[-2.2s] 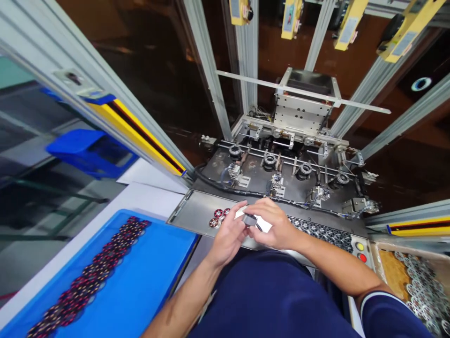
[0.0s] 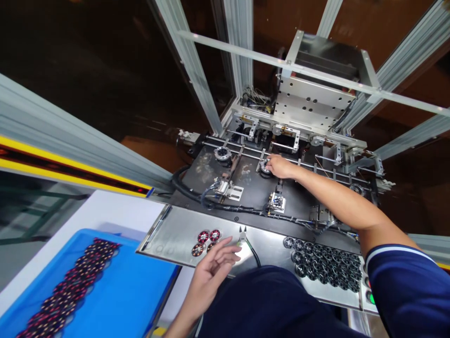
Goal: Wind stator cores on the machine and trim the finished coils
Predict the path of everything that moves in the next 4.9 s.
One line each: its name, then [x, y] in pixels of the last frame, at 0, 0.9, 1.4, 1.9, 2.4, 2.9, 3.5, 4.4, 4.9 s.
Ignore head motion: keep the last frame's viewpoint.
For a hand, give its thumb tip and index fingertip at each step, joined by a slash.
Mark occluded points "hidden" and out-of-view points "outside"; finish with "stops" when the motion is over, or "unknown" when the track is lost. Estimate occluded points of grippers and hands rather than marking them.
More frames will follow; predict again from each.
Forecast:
dark unwound stator core: [300, 269] [300, 269] [296, 271] [262, 275] [258, 306] outside [318, 180] [307, 175] [311, 180]
dark unwound stator core: [297, 256] [297, 256] [297, 256] [297, 256] [297, 256] [297, 256] [297, 256] [289, 262] [268, 263]
left hand: [230, 259]/[232, 239] [231, 273]/[229, 254] [271, 276]/[269, 260] [260, 283]/[267, 261] [252, 322]/[257, 288] outside [290, 275]/[297, 266] [290, 270]/[292, 264] [269, 268]/[266, 251]
right hand: [261, 170]/[262, 165] [289, 210]/[273, 199] [296, 280]/[294, 278] [265, 286]/[259, 274] [267, 328]/[260, 333] outside [320, 182]/[318, 190] [308, 181]/[308, 182] [326, 188]/[310, 182]

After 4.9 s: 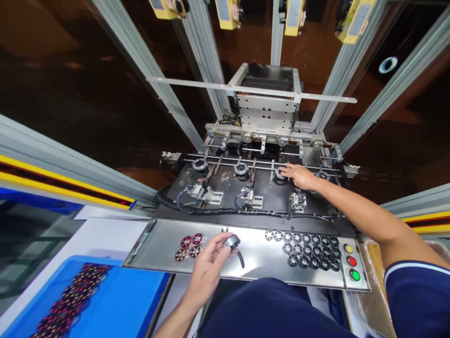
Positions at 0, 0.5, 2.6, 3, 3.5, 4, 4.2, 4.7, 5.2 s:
dark unwound stator core: [231, 242] [228, 271] [320, 178] stops
left hand: [230, 244]/[232, 235] [229, 289]/[226, 262] [216, 246]/[208, 230] [214, 249]/[208, 232] [220, 247]/[218, 233] [220, 250]/[220, 240] [223, 245]/[225, 234] [213, 247]/[215, 236] [212, 244]/[214, 231]
right hand: [293, 177]/[279, 175] [237, 296]/[220, 260] [317, 178]/[317, 172] [332, 195]/[317, 179] [326, 187]/[313, 173] [296, 179]/[279, 175] [293, 178]/[279, 176] [254, 173]/[238, 169] [254, 170]/[239, 163]

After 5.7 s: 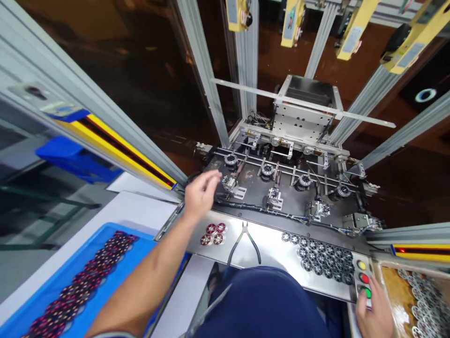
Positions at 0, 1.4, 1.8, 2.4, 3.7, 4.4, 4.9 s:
left hand: [221, 185]/[225, 177] [209, 227]/[198, 213] [208, 231]/[208, 218] [210, 227]/[207, 218] [213, 226]/[211, 222] stops
right hand: [361, 293]/[367, 276] [354, 299]/[362, 292] [356, 300]/[366, 292] [359, 282]/[364, 273] unknown

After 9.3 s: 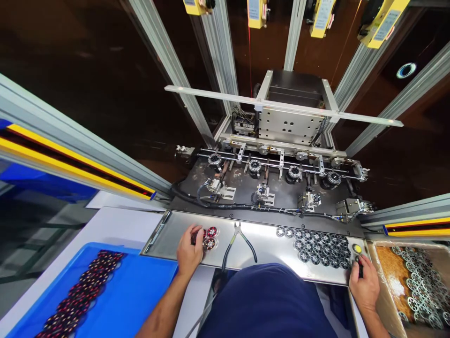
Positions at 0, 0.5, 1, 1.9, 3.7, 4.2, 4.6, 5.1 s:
left hand: [202, 231]/[197, 224] [202, 231]/[198, 224] [202, 231]/[198, 224] [202, 231]/[199, 225] [213, 174]/[216, 160] [211, 177]/[216, 161] [214, 177]/[216, 161] [238, 191]/[236, 181]
right hand: [355, 264]/[358, 256] [354, 269]/[356, 258] [354, 276]/[357, 265] [361, 279]/[360, 268] [217, 157]/[222, 155] [208, 151]/[214, 154] [265, 167]/[266, 168] [256, 171]/[258, 169]

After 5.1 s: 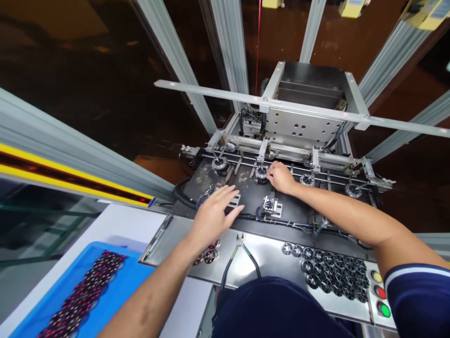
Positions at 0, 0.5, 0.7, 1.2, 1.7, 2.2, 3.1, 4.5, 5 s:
left hand: [242, 206]/[240, 193] [260, 192]/[263, 175] [260, 191]/[264, 175] [256, 194]/[263, 175] [307, 204]/[306, 190] [305, 201]/[309, 184] [303, 200]/[310, 185] [338, 211]/[355, 195] [335, 210]/[354, 194]
right hand: [264, 178]/[265, 176] [264, 170]/[267, 168] [263, 166]/[266, 166] [268, 177]/[271, 173] [310, 183]/[314, 186] [307, 184]/[308, 182] unknown

